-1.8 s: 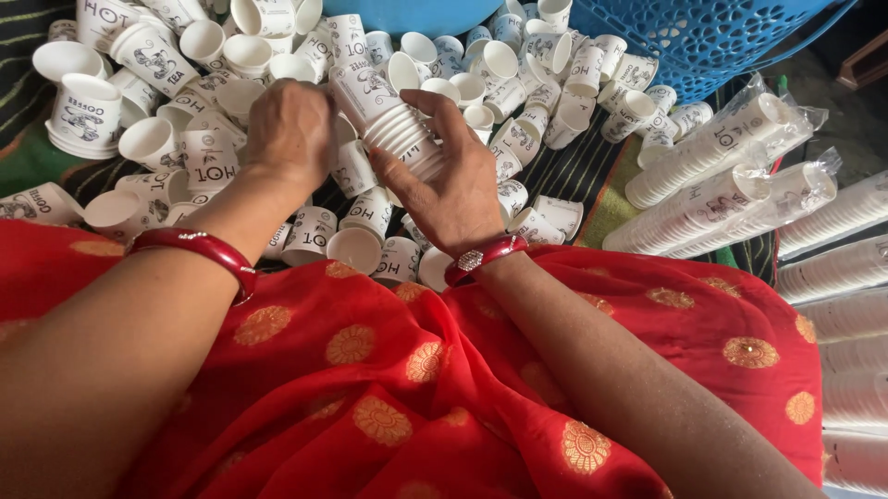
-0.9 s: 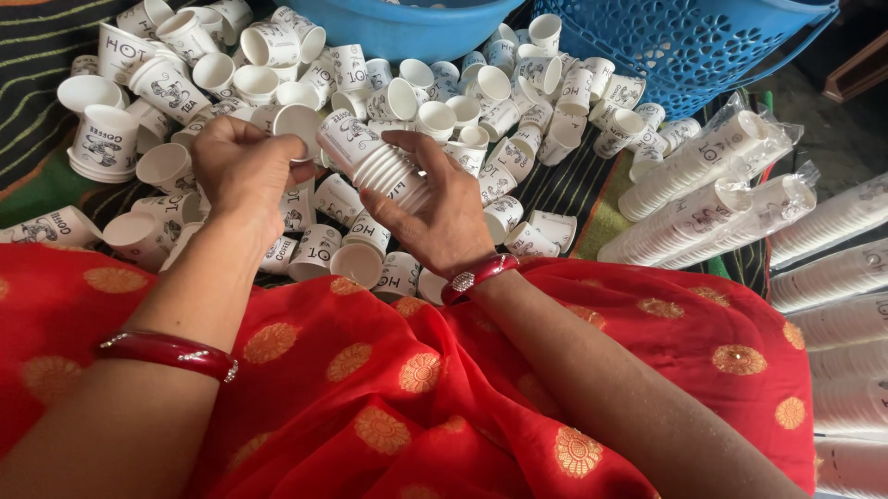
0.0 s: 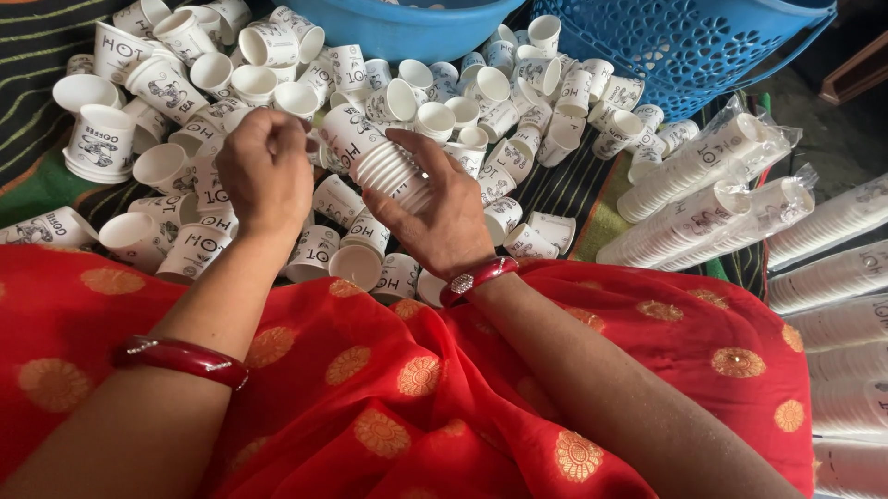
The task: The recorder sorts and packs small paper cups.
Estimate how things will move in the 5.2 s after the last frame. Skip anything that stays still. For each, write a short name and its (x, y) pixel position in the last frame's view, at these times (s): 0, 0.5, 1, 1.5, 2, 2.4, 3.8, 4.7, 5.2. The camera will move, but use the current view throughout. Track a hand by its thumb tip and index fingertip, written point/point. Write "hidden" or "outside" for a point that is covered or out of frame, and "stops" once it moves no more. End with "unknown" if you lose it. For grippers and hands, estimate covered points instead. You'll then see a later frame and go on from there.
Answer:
white printed paper cup: (337, 201) (348, 198) (329, 161) (291, 116) (333, 131) hidden hidden hidden hidden
white printed paper cup: (368, 233) (368, 233) (368, 233) (368, 233) (368, 233) (368, 233) (287, 131) (347, 127) hidden
left hand: (288, 108)/(304, 122) (347, 207)/(332, 186) (329, 197)/(313, 150) (314, 104)/(296, 110) (316, 103)/(323, 111) (307, 133)/(324, 135) (288, 103)/(268, 102) (331, 108)/(329, 124) (381, 195)/(359, 186)
right hand: (370, 198)/(393, 132) (371, 199)/(396, 131) (372, 198)/(399, 131) (370, 199)/(394, 133) (370, 201)/(396, 134) (375, 194)/(402, 127) (376, 194)/(401, 128) (369, 205)/(397, 133) (384, 197)/(407, 119)

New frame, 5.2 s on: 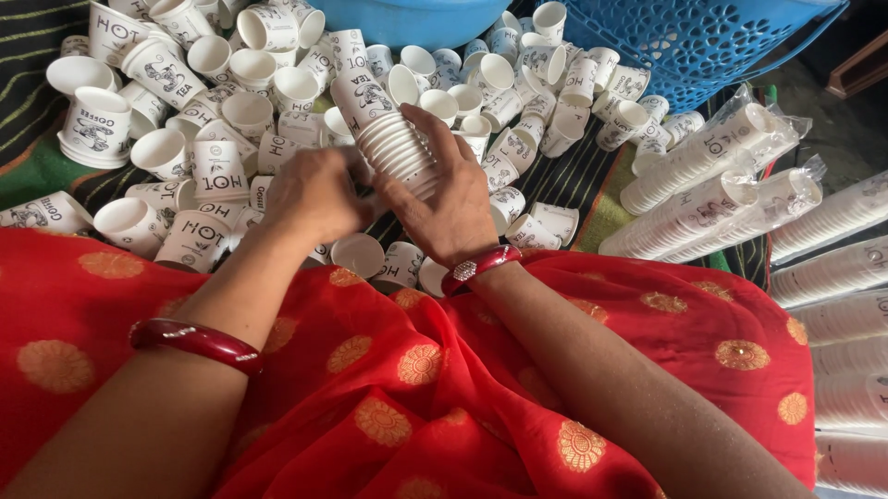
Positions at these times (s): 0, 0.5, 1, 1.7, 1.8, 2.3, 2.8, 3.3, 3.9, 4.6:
stack of nested paper cups: (386, 133) (380, 134) (382, 130) (366, 153) (369, 156) (373, 150) (392, 127) (390, 127) (367, 146) (367, 159)
white printed paper cup: (357, 255) hidden hidden (284, 107) (299, 109) (342, 108) hidden hidden hidden hidden
white printed paper cup: (401, 262) (401, 262) (401, 262) (401, 262) (401, 262) (401, 262) (401, 262) (377, 232) (292, 113) (312, 103)
left hand: (380, 182)/(358, 173) (414, 288)/(379, 238) (400, 242)/(382, 204) (273, 81)/(258, 87) (296, 83)/(293, 87) (351, 108)/(351, 104) (377, 188)/(371, 161) (392, 256)/(375, 215) (275, 86)/(272, 101) (264, 82)/(258, 52)
right hand: (383, 184)/(407, 103) (381, 187)/(405, 106) (385, 187)/(409, 104) (369, 204)/(389, 125) (369, 205)/(389, 126) (363, 206)/(391, 114) (384, 180)/(413, 90) (385, 182)/(411, 92) (368, 205)/(383, 112) (364, 216)/(374, 119)

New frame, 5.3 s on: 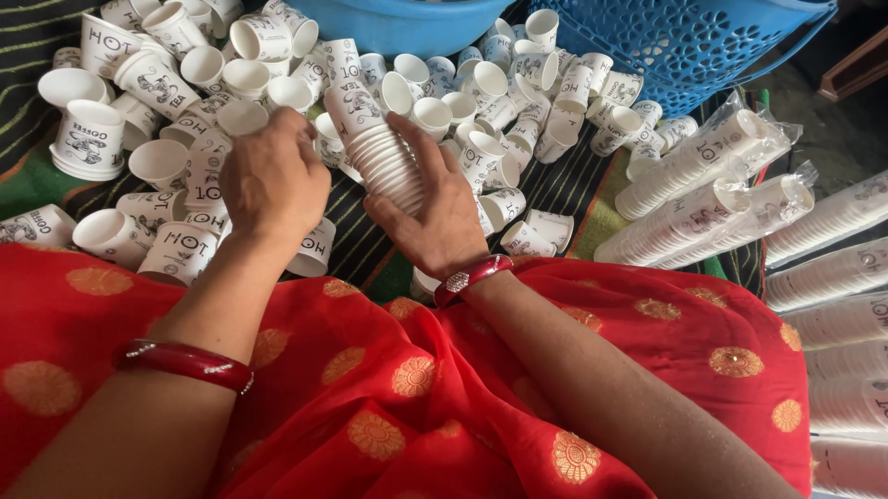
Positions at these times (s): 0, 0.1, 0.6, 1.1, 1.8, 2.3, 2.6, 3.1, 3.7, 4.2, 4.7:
stack of nested paper cups: (375, 146) (376, 144) (375, 146) (365, 151) (361, 154) (364, 145) (362, 144) (364, 147) (362, 146) (357, 146) (346, 165)
white printed paper cup: (312, 247) (312, 247) (357, 212) (279, 126) (330, 119) hidden hidden hidden hidden hidden hidden
short stack of paper cups: hidden hidden hidden hidden hidden hidden hidden hidden (313, 146) (296, 152) (267, 134)
left hand: (299, 126)/(303, 121) (331, 182)/(314, 175) (363, 192)/(340, 185) (266, 100)/(253, 107) (322, 99)/(321, 104) (305, 93)/(293, 101) (309, 189)/(254, 129) (243, 141)/(100, 92) (349, 175)/(303, 127) (268, 89)/(247, 120) (236, 72)/(241, 115)
right hand: (372, 209)/(392, 110) (375, 205)/(398, 108) (374, 208)/(395, 111) (369, 215)/(383, 118) (365, 219)/(380, 119) (367, 211)/(385, 111) (367, 211)/(386, 111) (368, 211)/(386, 114) (369, 213)/(385, 114) (364, 215)/(381, 114) (360, 229)/(361, 132)

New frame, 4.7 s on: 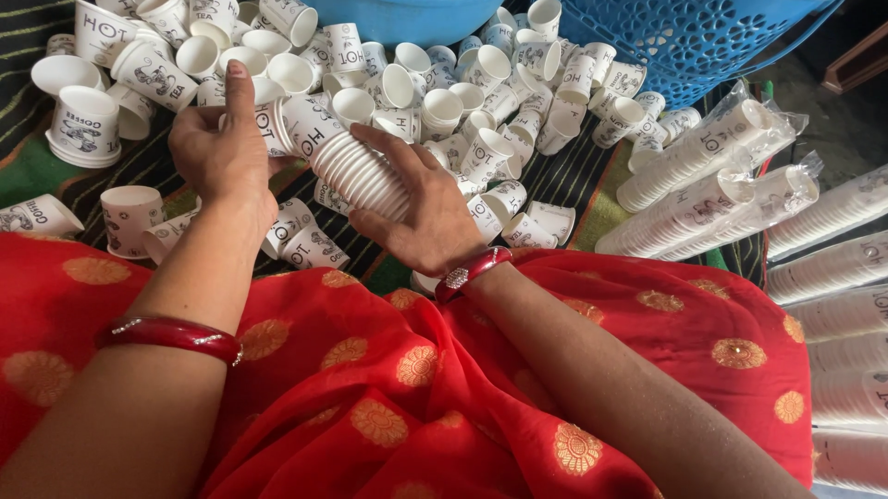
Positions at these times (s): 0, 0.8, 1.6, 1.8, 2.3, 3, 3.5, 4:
stack of nested paper cups: (347, 159) (348, 149) (355, 141) (355, 140) (354, 141) (340, 166) (337, 154) (339, 155)
short stack of paper cups: (266, 128) (306, 107) hidden hidden hidden hidden hidden hidden
white printed paper cup: (289, 226) (289, 226) (289, 226) (284, 254) (276, 161) (257, 112) (282, 107) hidden
left hand: (234, 63)/(239, 108) (263, 75)/(298, 124) (352, 239)/(294, 215) (309, 227)/(286, 234) (284, 149)/(246, 130) (239, 70)/(249, 86) (239, 86)/(244, 119) (223, 254)/(213, 205)
right hand: (360, 224)/(362, 125) (362, 217)/(369, 119) (368, 210)/(382, 113) (368, 211)/(382, 114) (365, 210)/(378, 112) (360, 231)/(354, 134) (361, 226)/(361, 127) (361, 227)/(360, 123)

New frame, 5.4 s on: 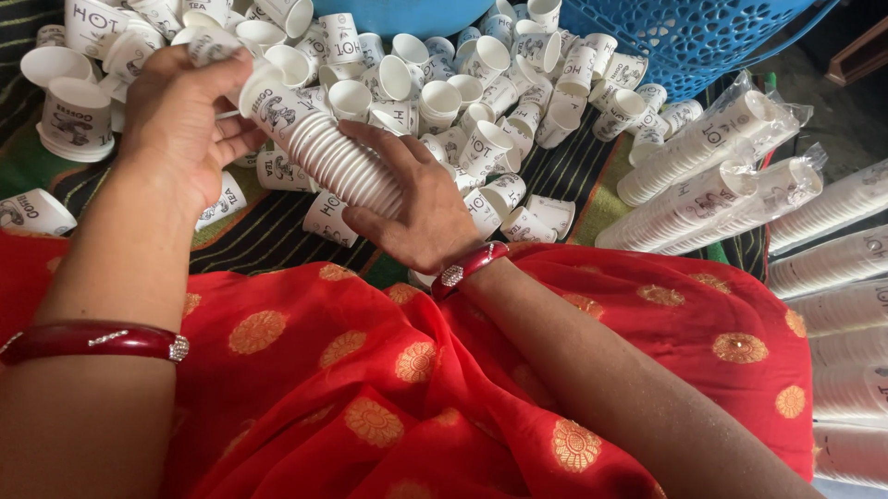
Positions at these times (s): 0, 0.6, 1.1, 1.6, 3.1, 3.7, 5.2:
stack of nested paper cups: (325, 147) (322, 146) (322, 145) (329, 156) (314, 144) (316, 145) (293, 165)
white printed paper cup: (222, 201) (222, 201) (217, 141) (243, 94) hidden hidden hidden
white printed paper cup: (35, 213) (35, 213) (35, 213) (35, 213) hidden (136, 107) (231, 79)
left hand: (246, 59)/(234, 54) (229, 161)/(224, 135) (215, 145)/(187, 108) (222, 69)/(220, 74) (116, 191)/(51, 163) (179, 140)/(86, 76) (265, 108)/(267, 96)
right hand: (356, 224)/(349, 120) (355, 225)/(350, 120) (355, 226)/(351, 121) (353, 227)/(347, 124) (348, 227)/(341, 122) (349, 227)/(340, 121) (331, 259)/(337, 167)

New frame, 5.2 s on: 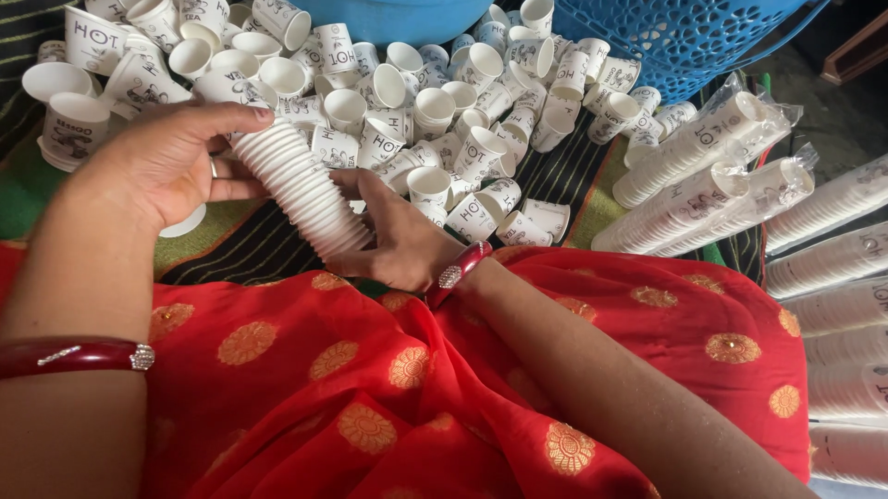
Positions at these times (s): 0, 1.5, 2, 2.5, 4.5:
stack of nested paper cups: (291, 173) (316, 211) (327, 203) (324, 205) (330, 212)
left hand: (263, 118)/(266, 106) (200, 191)/(190, 126) unknown
right hand: (330, 265)/(335, 174) (315, 244)/(290, 139) (330, 243)/(307, 140) (325, 247)/(307, 137) (318, 236)/(315, 140)

